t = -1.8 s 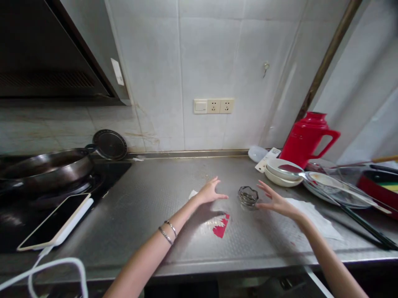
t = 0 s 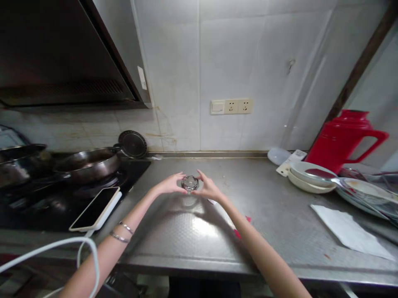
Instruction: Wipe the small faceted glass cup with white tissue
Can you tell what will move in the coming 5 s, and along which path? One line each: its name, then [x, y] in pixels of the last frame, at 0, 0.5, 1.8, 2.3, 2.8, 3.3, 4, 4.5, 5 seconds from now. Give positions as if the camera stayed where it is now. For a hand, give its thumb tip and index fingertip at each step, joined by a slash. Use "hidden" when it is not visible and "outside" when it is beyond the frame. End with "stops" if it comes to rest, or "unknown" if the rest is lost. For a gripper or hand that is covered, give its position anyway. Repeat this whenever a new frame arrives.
small faceted glass cup: [190, 184] [157, 192] stops
small white tissue: [213, 201] [213, 201] [213, 201] [212, 198] [214, 196] [203, 194] [167, 205] [158, 208] [157, 202]
right hand: [192, 194]/[197, 170] [159, 202]/[165, 176] [187, 189]/[184, 183] [218, 194]/[213, 188] [222, 191]/[216, 188] [205, 192]/[205, 185] [171, 199]/[167, 198] [166, 197]/[164, 198] [170, 195]/[166, 196]

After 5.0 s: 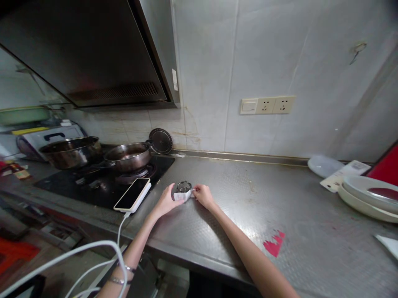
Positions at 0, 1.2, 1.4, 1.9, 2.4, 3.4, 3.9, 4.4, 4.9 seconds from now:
small faceted glass cup: [183, 190] [185, 187] [185, 187] [198, 185] [243, 191] [242, 196] stops
small white tissue: [183, 196] [184, 194] [184, 193] [198, 192] [243, 200] [242, 203] stops
left hand: [182, 200]/[176, 184] [182, 196]/[182, 185] [182, 195]/[182, 185] [194, 194]/[193, 182] [239, 200]/[239, 187] [239, 204]/[240, 193] stops
right hand: [195, 192]/[191, 192] [187, 199]/[186, 182] [187, 199]/[186, 182] [200, 198]/[200, 180] [247, 203]/[246, 186] [246, 208]/[245, 191] [246, 209]/[245, 191] [246, 210]/[245, 191] [250, 210]/[246, 192]

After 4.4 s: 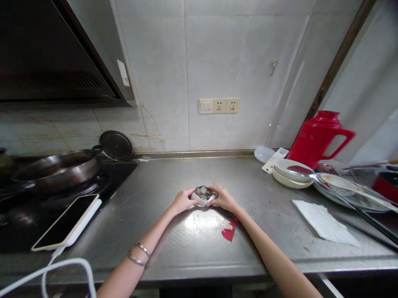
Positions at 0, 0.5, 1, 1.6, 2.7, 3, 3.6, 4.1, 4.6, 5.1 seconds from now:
small white tissue: [203, 202] [203, 202] [205, 204] [205, 191] [208, 180] [202, 192] stops
left hand: [200, 203]/[201, 192] [200, 204]/[200, 191] [199, 202]/[194, 182] [202, 192]/[204, 192] [199, 192]/[194, 181] [207, 207]/[197, 184] [206, 206]/[202, 189] stops
right hand: [207, 206]/[206, 189] [209, 206]/[207, 189] [211, 199]/[214, 202] [209, 191]/[210, 195] [210, 183]/[208, 184] [207, 192]/[205, 196] [208, 203]/[206, 205] [208, 203]/[207, 200] [206, 203]/[204, 202] [207, 202]/[207, 203]

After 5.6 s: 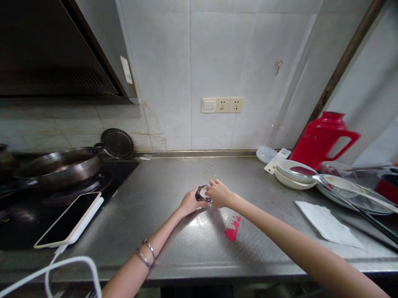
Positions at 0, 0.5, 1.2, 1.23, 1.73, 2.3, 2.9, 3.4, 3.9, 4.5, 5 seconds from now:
small faceted glass cup: [203, 195] [203, 194] [204, 193] [204, 193] [206, 192] [207, 193] [205, 187] [206, 187] [204, 185] [205, 192] [206, 185]
small white tissue: [203, 192] [203, 192] [202, 193] [202, 193] [205, 191] [207, 194] [206, 188] [207, 185] [202, 186] [207, 192] [204, 187]
left hand: [208, 205]/[204, 190] [208, 206]/[204, 190] [209, 206]/[205, 189] [209, 206]/[205, 189] [208, 206]/[205, 183] [207, 206]/[206, 184] [201, 183]/[200, 178] [206, 176]/[210, 183] [199, 175]/[207, 180] [206, 178]/[213, 187] [201, 173]/[208, 178]
right hand: [210, 201]/[210, 199] [209, 202]/[206, 202] [210, 204]/[209, 203] [211, 204]/[210, 204] [217, 206]/[208, 201] [219, 199]/[213, 199] [215, 195]/[213, 194] [215, 191]/[216, 192] [205, 197]/[201, 193] [215, 196]/[216, 199] [209, 198]/[203, 194]

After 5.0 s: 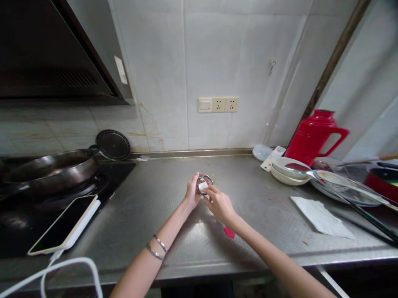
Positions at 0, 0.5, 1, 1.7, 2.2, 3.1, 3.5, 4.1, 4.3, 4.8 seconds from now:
small faceted glass cup: [204, 184] [202, 192] [204, 187] [202, 190] [203, 185] [204, 191] [204, 186] [200, 190] [201, 188] [202, 184]
left hand: [199, 172]/[206, 177] [198, 174]/[207, 181] [202, 176]/[205, 178] [198, 177]/[206, 180] [199, 176]/[205, 176] [204, 179]/[207, 185] [199, 176]/[206, 180] [200, 177]/[204, 184] [200, 177]/[203, 182] [196, 176]/[204, 179]
right hand: [208, 197]/[202, 194] [213, 199]/[211, 200] [211, 196]/[206, 196] [212, 195]/[210, 197] [211, 197]/[203, 192] [214, 195]/[214, 197] [207, 198]/[201, 194] [209, 196]/[208, 197] [212, 193]/[210, 194] [205, 197]/[199, 192]

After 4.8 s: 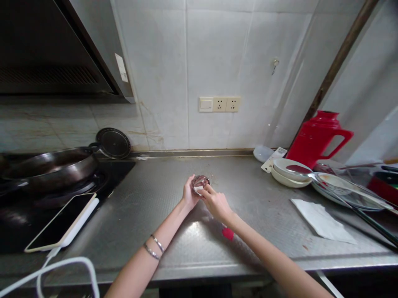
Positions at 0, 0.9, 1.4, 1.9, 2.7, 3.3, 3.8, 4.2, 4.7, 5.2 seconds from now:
small white tissue: [198, 190] [201, 188] [203, 194] [201, 188] [205, 187] [204, 183] [205, 186] [200, 184] [203, 190] [200, 187]
right hand: [204, 198]/[198, 193] [206, 199]/[201, 193] [210, 197]/[209, 198] [208, 198]/[201, 193] [213, 191]/[212, 192] [208, 195]/[204, 191] [214, 193]/[210, 193] [201, 193]/[198, 188] [210, 193]/[210, 196] [203, 197]/[197, 192]

